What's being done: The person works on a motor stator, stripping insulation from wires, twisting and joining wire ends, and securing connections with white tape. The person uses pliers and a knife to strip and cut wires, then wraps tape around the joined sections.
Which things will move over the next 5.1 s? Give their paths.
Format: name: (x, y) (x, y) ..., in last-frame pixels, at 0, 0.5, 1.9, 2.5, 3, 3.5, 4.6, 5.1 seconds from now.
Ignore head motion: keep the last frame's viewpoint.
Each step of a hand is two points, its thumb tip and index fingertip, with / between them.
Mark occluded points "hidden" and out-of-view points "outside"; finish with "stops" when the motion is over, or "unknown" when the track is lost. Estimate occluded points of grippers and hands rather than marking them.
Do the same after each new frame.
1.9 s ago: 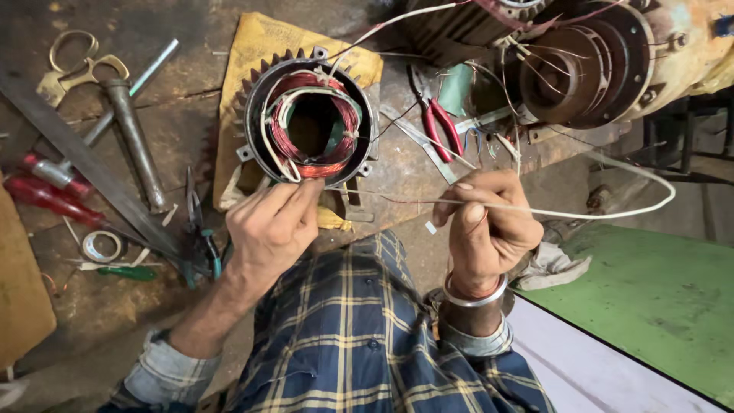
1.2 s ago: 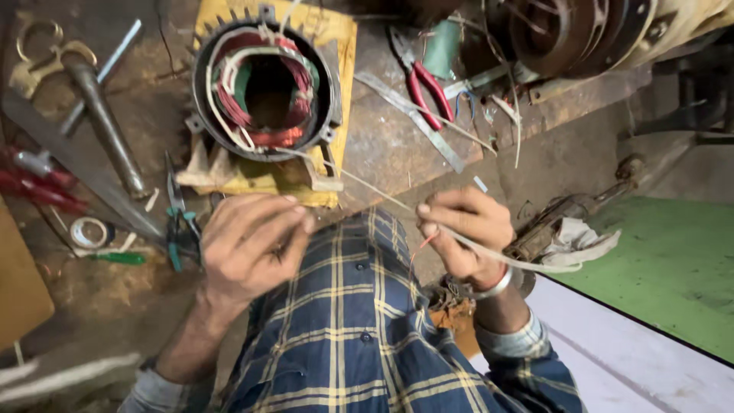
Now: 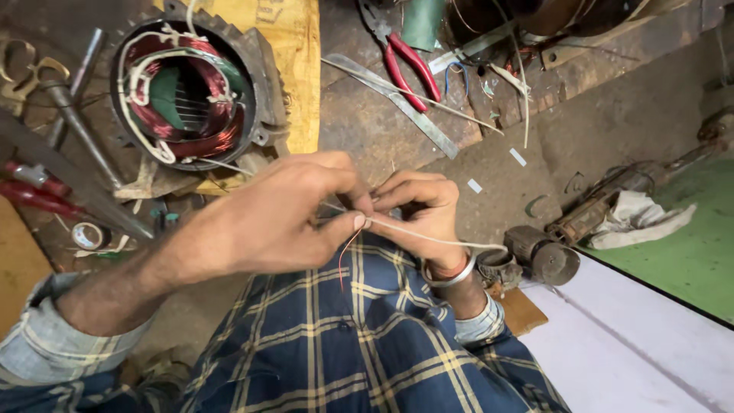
white insulating sleeve: (384, 225) (422, 125) (362, 133) (366, 136) hidden hidden hidden hidden
long white insulating sleeve: (424, 101) (424, 101) (424, 101) (424, 101) (424, 101) (424, 101) (404, 90) (444, 30)
short flat steel knife blade: (431, 131) (426, 125) (375, 132) (398, 128) stops
thin copper lead wire: (344, 211) (358, 129) (324, 149) (346, 166) (374, 186) (305, 218) hidden hidden
left hand: (351, 224)/(357, 209) (402, 132)/(402, 102) (383, 136)/(363, 117) (393, 112)/(385, 116) (214, 344)/(208, 358) (308, 400)/(317, 294) (236, 285)/(223, 266) unknown
right hand: (364, 219)/(376, 207) (430, 131)/(436, 112) (379, 167)/(377, 146) (403, 137)/(398, 121) (405, 189)/(404, 177) (412, 277)/(407, 262) (497, 121)/(500, 115) (528, 131)/(515, 129)

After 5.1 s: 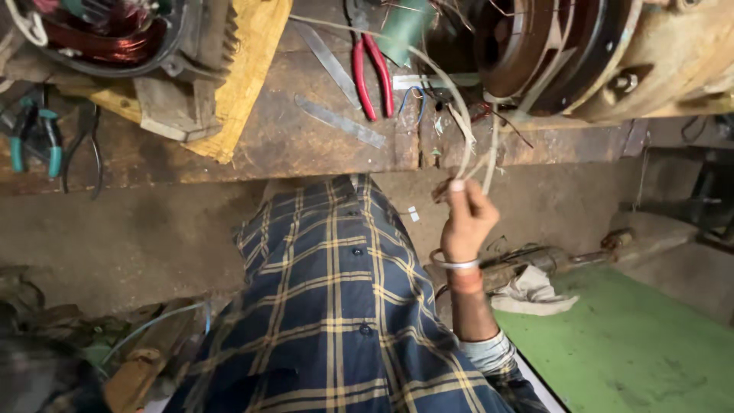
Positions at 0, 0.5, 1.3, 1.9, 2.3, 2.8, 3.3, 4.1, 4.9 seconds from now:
white insulating sleeve: hidden hidden (478, 199) (438, 228) (429, 237) (423, 220) (436, 190) (315, 125) (249, 198)
long white insulating sleeve: (422, 57) (514, 78) (434, 102) (480, 179) (464, 195) (453, 180) (463, 111) (372, 21) (385, 77)
short flat steel knife blade: (341, 122) (341, 122) (341, 122) (341, 122) (341, 122) (341, 122) (341, 122) (341, 122) (344, 146)
right hand: (458, 181)/(449, 175) (517, 126)/(495, 109) (448, 227)/(461, 202) (390, 280)/(402, 266) (381, 281)/(402, 275) (389, 270)/(395, 268) (380, 278)/(383, 279) (311, 175)/(315, 169) (360, 160)/(369, 156)

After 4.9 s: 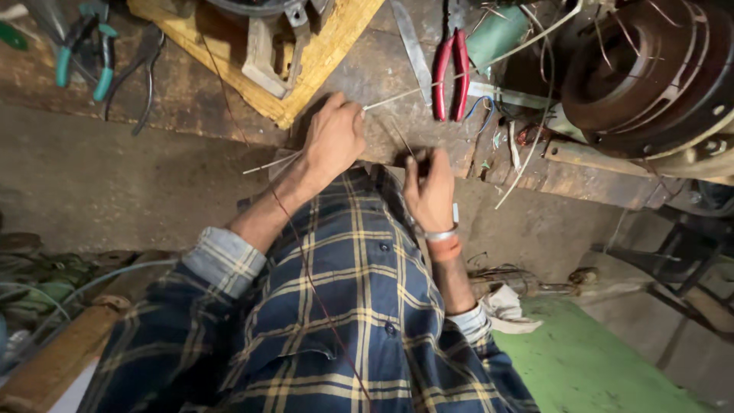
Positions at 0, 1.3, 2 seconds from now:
long white insulating sleeve: (459, 77) (469, 110) (473, 23)
short flat steel knife blade: (403, 138) (368, 127) (373, 115)
left hand: (369, 102)/(365, 106) (367, 116)/(363, 87) (355, 118)/(358, 107)
right hand: (406, 155)/(416, 153) (366, 158)/(361, 117) (389, 104)/(388, 78)

